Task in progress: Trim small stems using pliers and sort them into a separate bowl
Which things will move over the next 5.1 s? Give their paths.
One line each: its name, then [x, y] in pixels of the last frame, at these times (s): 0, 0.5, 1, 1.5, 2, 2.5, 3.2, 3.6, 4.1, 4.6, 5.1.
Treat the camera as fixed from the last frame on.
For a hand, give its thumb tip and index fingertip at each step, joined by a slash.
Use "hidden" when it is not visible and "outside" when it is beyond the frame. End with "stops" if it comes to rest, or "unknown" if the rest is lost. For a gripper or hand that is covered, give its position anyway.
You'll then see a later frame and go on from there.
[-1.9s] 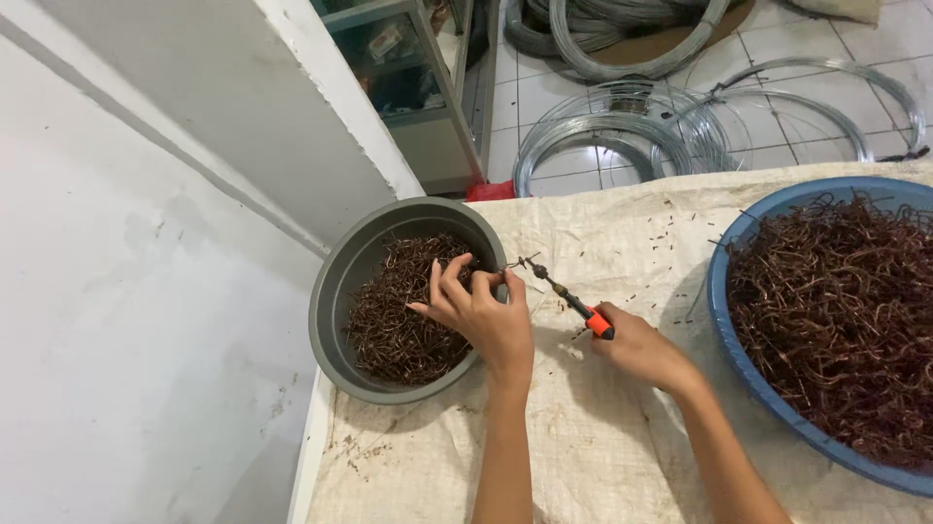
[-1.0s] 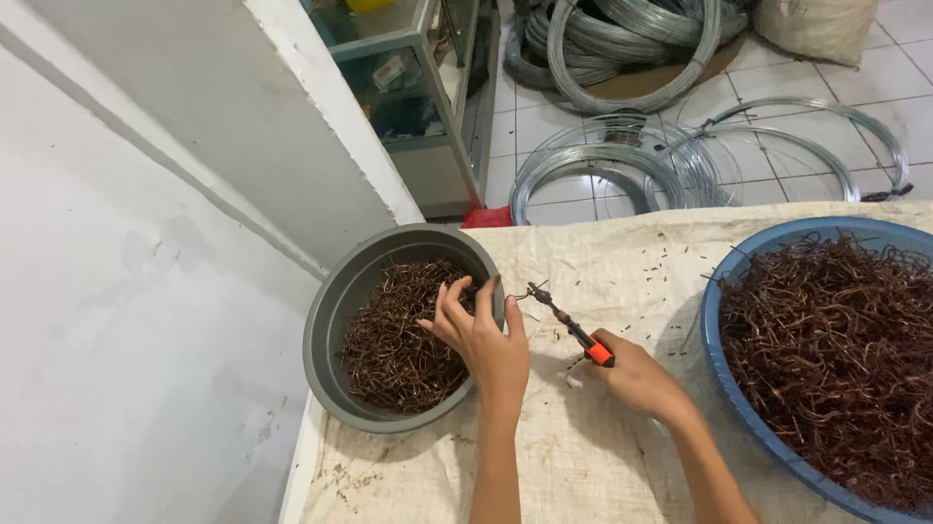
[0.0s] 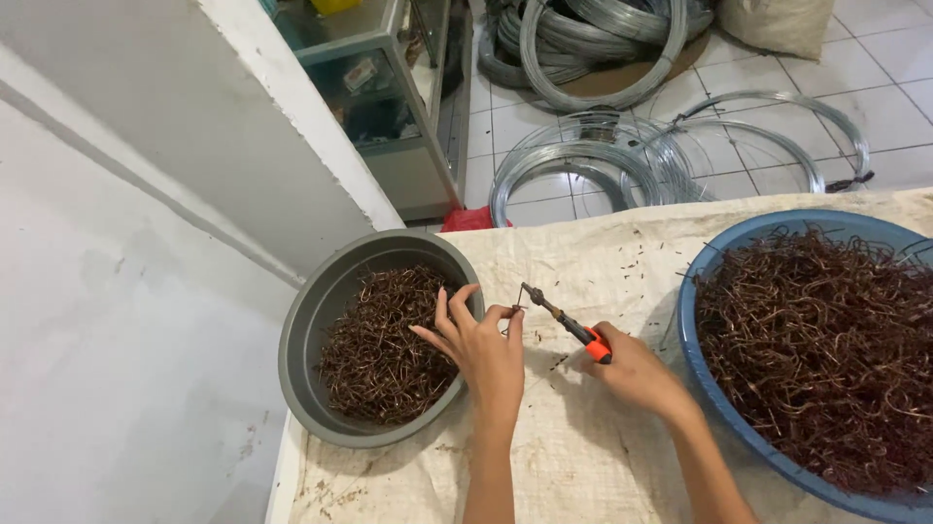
left hand: [522, 316]/[515, 318] [511, 310]/[503, 316] [516, 310]/[512, 306] [507, 309]/[515, 304] [508, 306]/[514, 309] [515, 308]/[519, 306] [518, 309]/[524, 313] [514, 304]/[516, 300] [513, 305]/[519, 301] [516, 301]/[521, 300] [511, 299]/[512, 297]
right hand: [586, 372]/[587, 347] [586, 373]/[584, 349] [575, 369]/[575, 347] [570, 367]/[583, 362] [569, 368]/[586, 362] [572, 368]/[583, 360] [566, 367]/[585, 370] [563, 375]/[579, 375] [566, 378]/[574, 377] [589, 382]/[598, 384] [571, 365]/[596, 379]

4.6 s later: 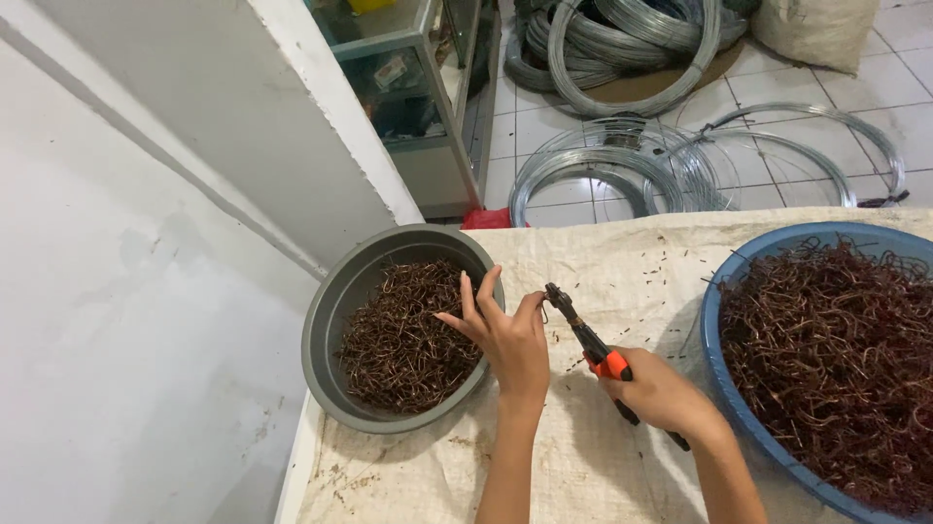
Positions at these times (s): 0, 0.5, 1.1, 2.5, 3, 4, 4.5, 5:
left hand: [537, 300]/[541, 299] [532, 298]/[533, 296] [530, 300]/[533, 298] [535, 303]/[534, 299] [529, 300]/[532, 303] [558, 305]/[545, 297] [551, 301]/[541, 297] [548, 304]/[540, 299]
right hand: [605, 384]/[615, 387] [589, 366]/[613, 382] [580, 367]/[601, 381] [588, 373]/[595, 376] [586, 380]/[600, 383] [586, 372]/[594, 380] stops

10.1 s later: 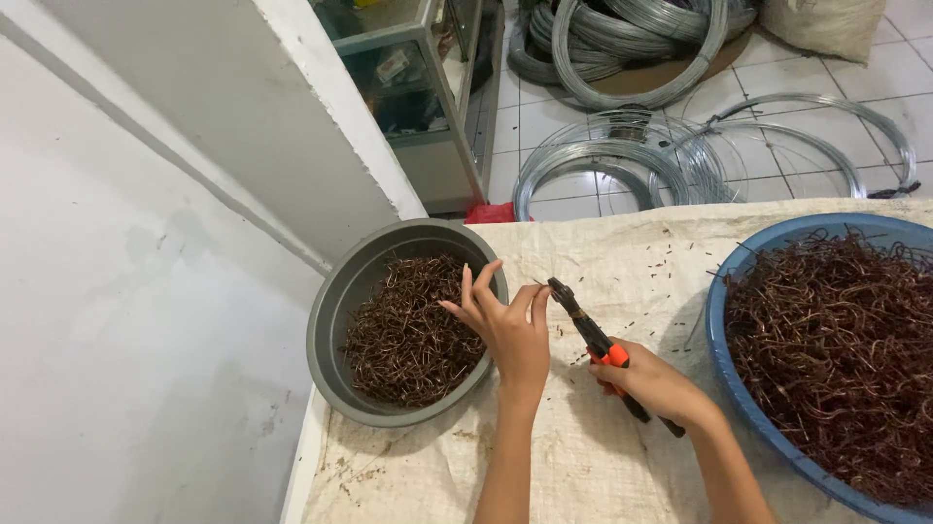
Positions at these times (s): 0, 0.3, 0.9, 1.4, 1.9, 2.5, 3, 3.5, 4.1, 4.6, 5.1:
small brown curly stem: [541, 285] [548, 278] [543, 278] [540, 288] [541, 291] [543, 293] [537, 285] [537, 285] [568, 264] [562, 268] [568, 278]
left hand: [548, 286]/[542, 289] [544, 286]/[545, 296] [542, 286]/[540, 295] [541, 287]/[536, 288] [534, 289]/[530, 293] [542, 288]/[537, 291] [540, 290]/[535, 290] [543, 292]/[537, 292] [584, 313]/[555, 286] [632, 328]/[606, 323] [635, 323]/[626, 329]
right hand: [591, 369]/[603, 374] [591, 369]/[601, 372] [589, 368]/[593, 372] [590, 372]/[591, 361] [593, 368]/[593, 355] [589, 367]/[591, 358] [591, 367]/[592, 357] [592, 364]/[590, 357] [596, 355]/[599, 354] stops

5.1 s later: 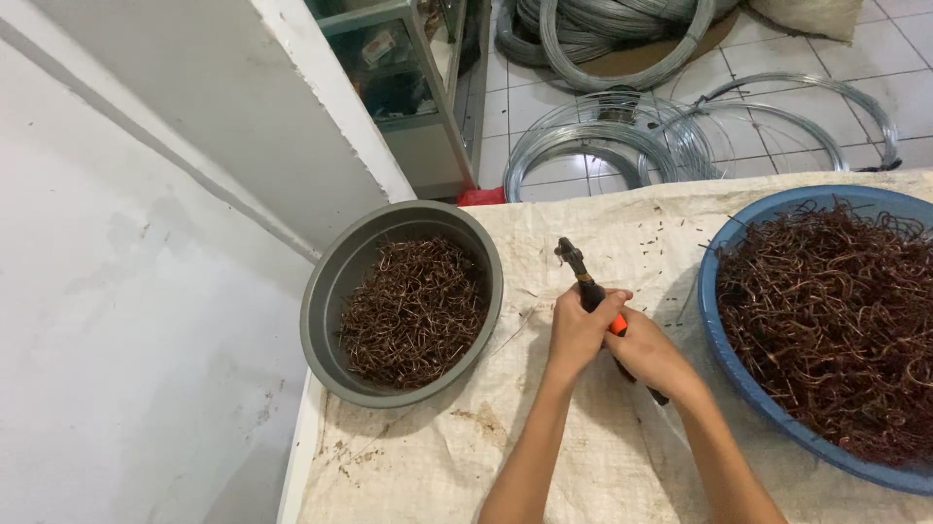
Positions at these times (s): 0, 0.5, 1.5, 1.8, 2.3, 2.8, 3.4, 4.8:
small brown curly stem: [560, 253] hidden hidden hidden [552, 300] [545, 288] [566, 301] [531, 260]
left hand: [626, 294]/[617, 301] [623, 292]/[626, 293] [607, 294]/[567, 269] [554, 295]/[550, 277] [562, 313]/[549, 298] [554, 305]/[539, 296] [569, 310]/[555, 306] [532, 272]/[521, 262]

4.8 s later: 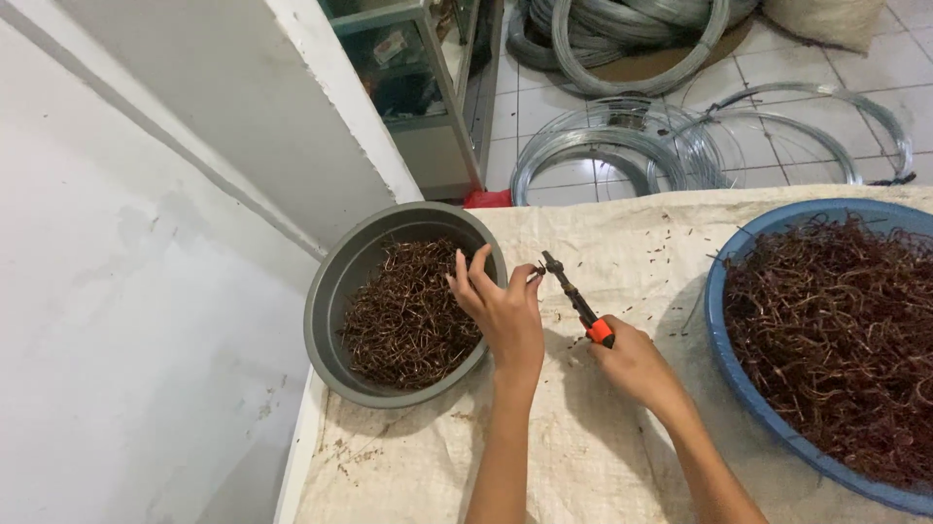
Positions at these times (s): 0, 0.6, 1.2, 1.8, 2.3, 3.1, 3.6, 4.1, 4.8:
small brown curly stem: [538, 269] [527, 271] [525, 271] [531, 275] [523, 276] [533, 284] [529, 284] stops
left hand: [539, 281]/[529, 271] [524, 282]/[518, 272] [525, 280]/[520, 270] [530, 282]/[527, 276] [530, 281]/[519, 278] [544, 287]/[531, 284] [540, 284]/[530, 284] [539, 289]/[517, 291] [527, 284]/[512, 281]

